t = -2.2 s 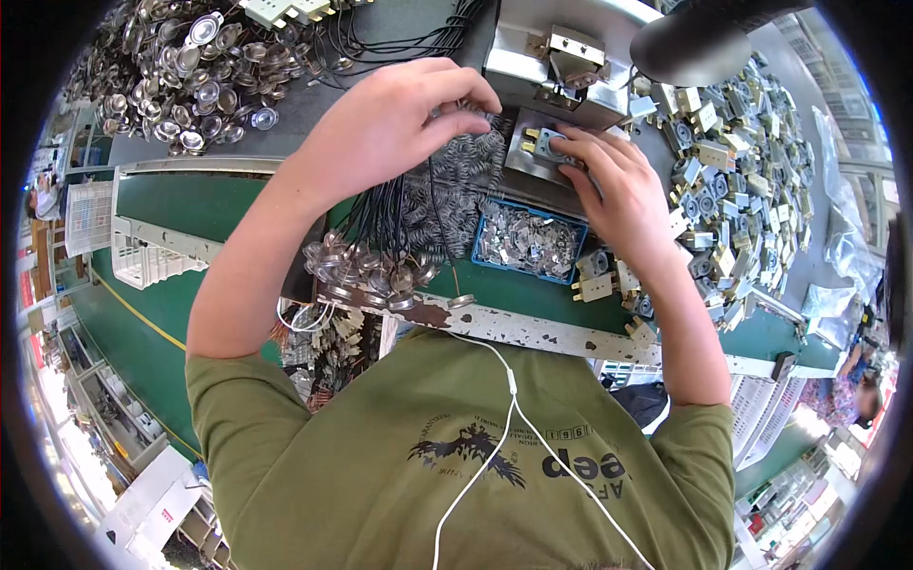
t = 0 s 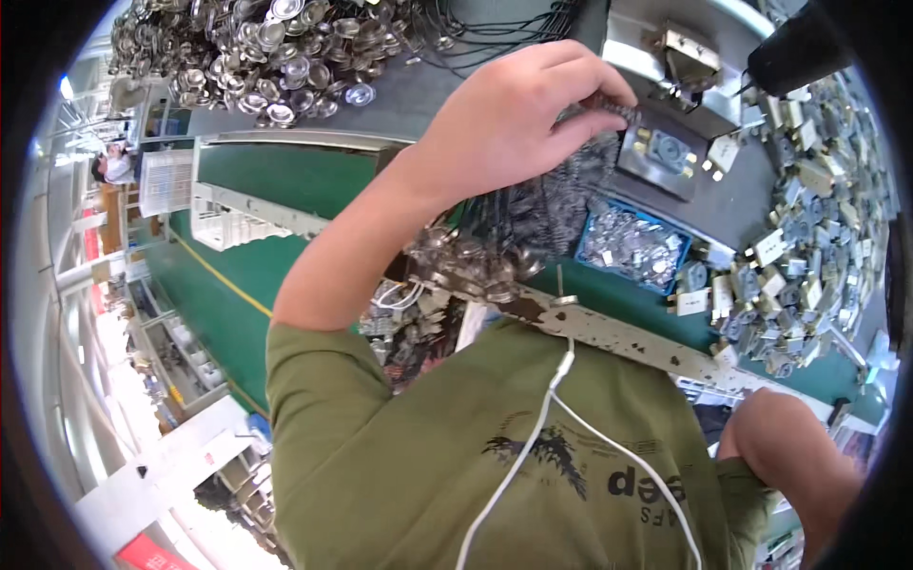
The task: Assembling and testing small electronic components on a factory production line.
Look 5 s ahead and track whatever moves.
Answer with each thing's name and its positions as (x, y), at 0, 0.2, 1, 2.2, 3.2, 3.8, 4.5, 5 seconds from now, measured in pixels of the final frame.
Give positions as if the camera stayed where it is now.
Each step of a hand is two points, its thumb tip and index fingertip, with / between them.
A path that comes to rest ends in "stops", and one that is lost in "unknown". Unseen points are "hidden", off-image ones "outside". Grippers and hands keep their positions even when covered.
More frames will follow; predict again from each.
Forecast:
round metal capsule with black lead: (565, 301) (565, 301) (565, 301) (565, 301) (745, 238) (708, 255) (700, 190) (737, 157)
small coil spring: (616, 110) (602, 103) (593, 100) (595, 87) (593, 82) hidden hidden hidden
left hand: (603, 129)/(611, 105) (606, 120)/(601, 96) (592, 120)/(602, 81) (580, 97)/(585, 63) (586, 95)/(594, 78) (656, 155)/(653, 140) (634, 177)/(642, 156) (662, 195)/(648, 175)

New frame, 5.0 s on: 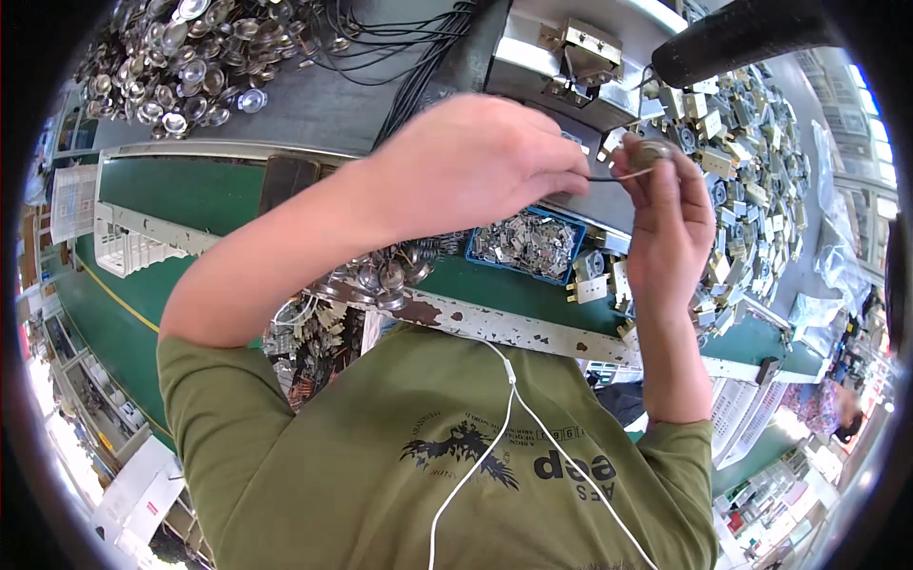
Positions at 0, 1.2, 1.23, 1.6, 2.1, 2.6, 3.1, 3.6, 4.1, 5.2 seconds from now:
black electric screwdriver: (735, 38) (735, 38) (735, 38) (735, 38) (750, 48) (766, 58) (760, 47) (722, 39) (746, 112) (715, 105)
round metal capsule with black lead: (649, 154) (535, 227) (534, 228) (557, 143) (558, 143) (561, 147) (563, 148) (575, 150) (558, 138) (564, 145)
left hand: (566, 193)/(551, 173) (510, 230)/(533, 203) (514, 235)/(539, 208) (545, 153)/(560, 131) (539, 151)/(545, 129) (539, 149)/(544, 132) (537, 154)/(553, 132) (549, 160)/(553, 143) (537, 147)/(544, 125) (539, 152)/(546, 129)
right hand: (655, 171)/(640, 141) (574, 186)/(591, 124) (572, 186)/(591, 120) (712, 156)/(736, 113) unknown

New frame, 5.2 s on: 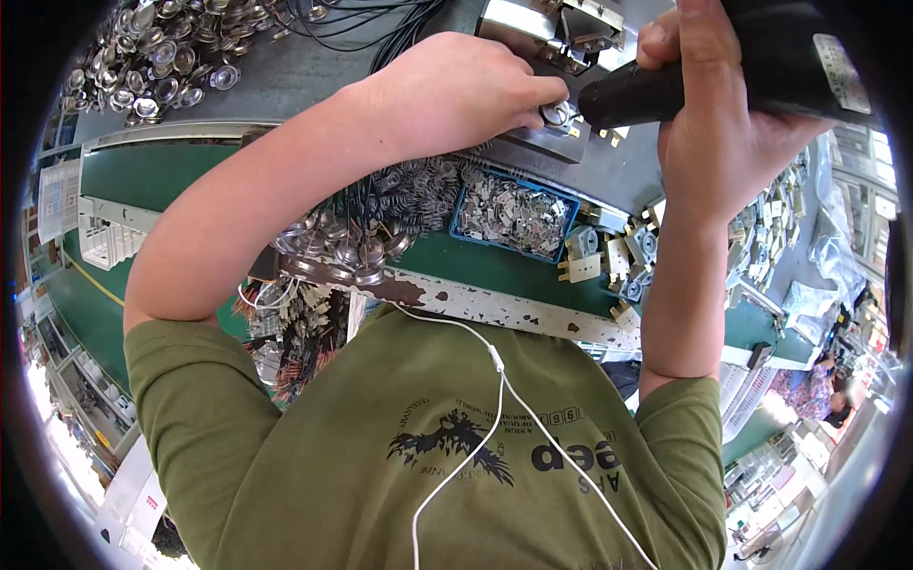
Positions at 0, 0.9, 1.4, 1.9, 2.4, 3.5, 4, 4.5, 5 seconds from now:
black electric screwdriver: (728, 74) (769, 42) (751, 1) (777, 82) (750, 48) (698, 6) (800, 86) (761, 7) (761, 7)
thermostat body with brass terminals: (559, 118) (559, 118) (559, 118) (559, 118) (559, 118) (559, 118) (547, 143) hidden hidden
thermostat body with brass terminals: (616, 133) (616, 133) (616, 133) (616, 133) (616, 133) (616, 133) (616, 133) (620, 131) (675, 152)
round metal capsule with black lead: (556, 113) (556, 111) (556, 111) (556, 111) (551, 113) (548, 113) (534, 139) hidden hidden
left hand: (529, 120)/(537, 96) (516, 225)/(512, 218) (516, 220)/(529, 212) (533, 120)/(525, 106) (513, 118)/(517, 111) (518, 116)/(512, 90) (499, 144)/(533, 123) outside (434, 43)/(449, 23)

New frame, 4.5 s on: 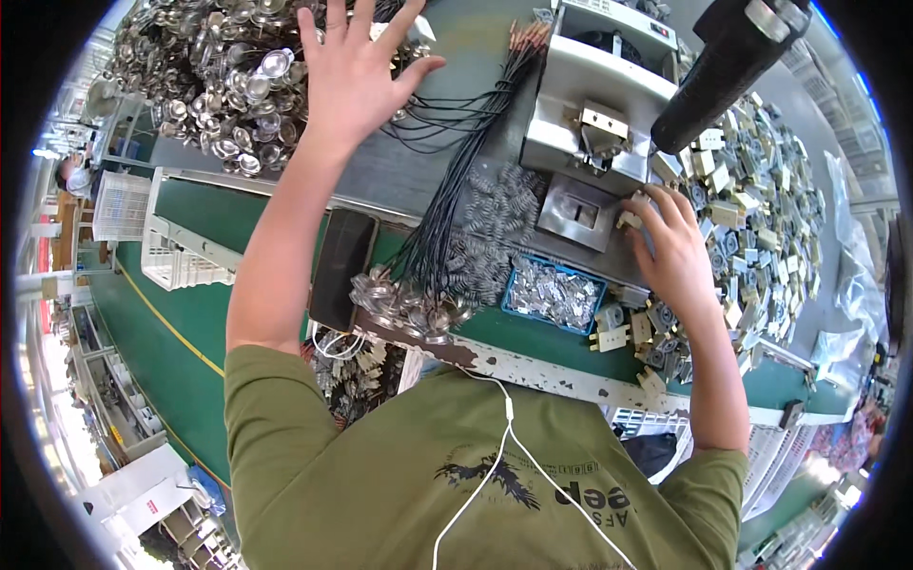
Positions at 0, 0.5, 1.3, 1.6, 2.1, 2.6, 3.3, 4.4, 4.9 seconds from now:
thermostat body with brass terminals: (632, 217) (671, 229) (631, 243) (630, 241) (635, 224) (572, 212) (575, 205) stops
left hand: (424, 57)/outside (485, 148)/(495, 131) (466, 178)/(476, 165) (470, 173)/(474, 167) (498, 185)/(506, 165) (495, 186)/(505, 166) (534, 247)/(545, 237) (513, 160)/(514, 141) (411, 182)/(423, 166)
right hand: (640, 232)/(627, 201) (660, 251)/(679, 209) (624, 267)/(650, 222) (623, 263)/(647, 222) (626, 246)/(650, 217) (594, 224)/(581, 201) (572, 329)/(566, 301) (500, 339)/(487, 306) (439, 260)/(457, 258)

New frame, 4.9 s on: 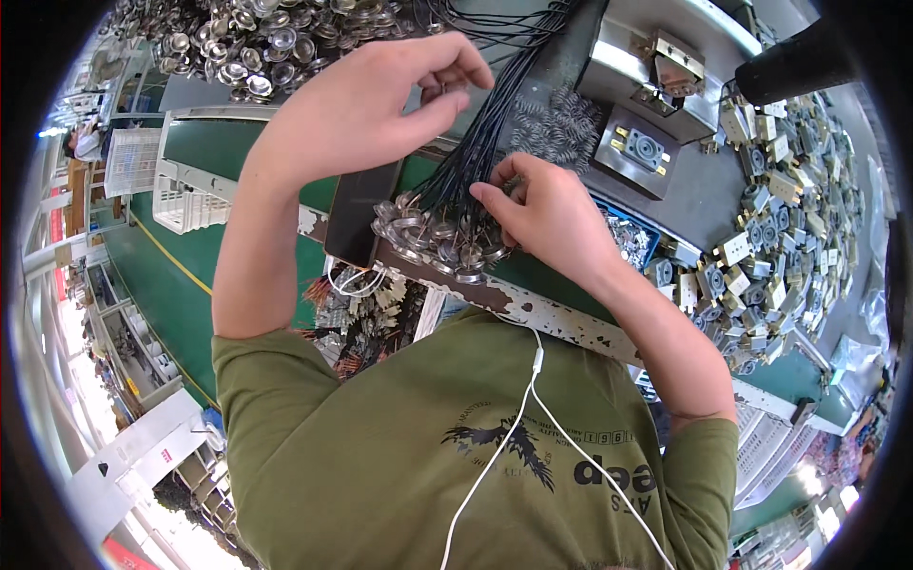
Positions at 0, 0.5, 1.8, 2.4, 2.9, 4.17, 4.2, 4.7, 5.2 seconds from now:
round metal capsule with black lead: hidden (516, 282) hidden (366, 225) (445, 254) (704, 287) (704, 287) (623, 303) (678, 273)
left hand: (459, 97)/(475, 81) (449, 196)/(482, 191) (399, 176)/(390, 157) (439, 186)/(420, 180) (459, 180)/(446, 168) (603, 129)/(620, 109) (616, 133)/(634, 114) (632, 153)/(630, 136) (636, 203)/(649, 177)
right hand: (481, 192)/(500, 192) (522, 193)/(523, 189) (481, 167)/(466, 147) (497, 151)/(473, 137) (522, 176)/(481, 154) (677, 274)/(676, 230) (687, 272)/(681, 226) (590, 300)/(603, 244) (656, 282)/(667, 255)

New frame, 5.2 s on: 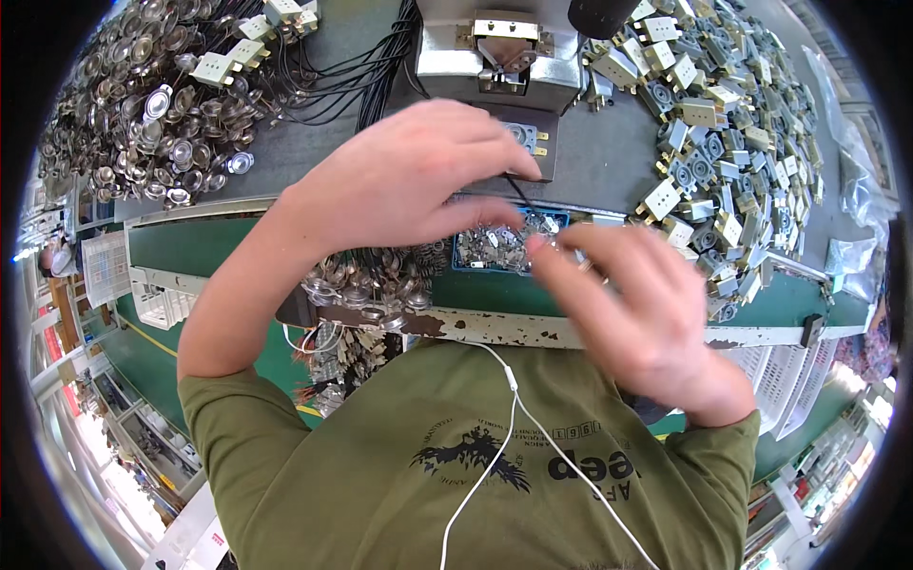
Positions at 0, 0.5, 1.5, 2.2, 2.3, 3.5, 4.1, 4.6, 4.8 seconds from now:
black electric screwdriver: (602, 16) (602, 16) (602, 16) (602, 16) (602, 16) outside outside outside outside
round metal capsule with black lead: (576, 258) (574, 174) (519, 179) (545, 150) (529, 162) (521, 135) stops
left hand: (513, 200)/(518, 168) (459, 172)/(469, 152) (457, 170)/(454, 154) (483, 176)/(469, 157) (482, 179)/(457, 157) (502, 151)/(517, 124) (496, 148)/(508, 128) (500, 152)/(505, 133) (503, 153)/(503, 135)
right hand: (554, 275)/(547, 247) (560, 189)/(547, 150) (552, 186)/(526, 138) (538, 177)/(540, 117) (528, 185)/(520, 127) unknown

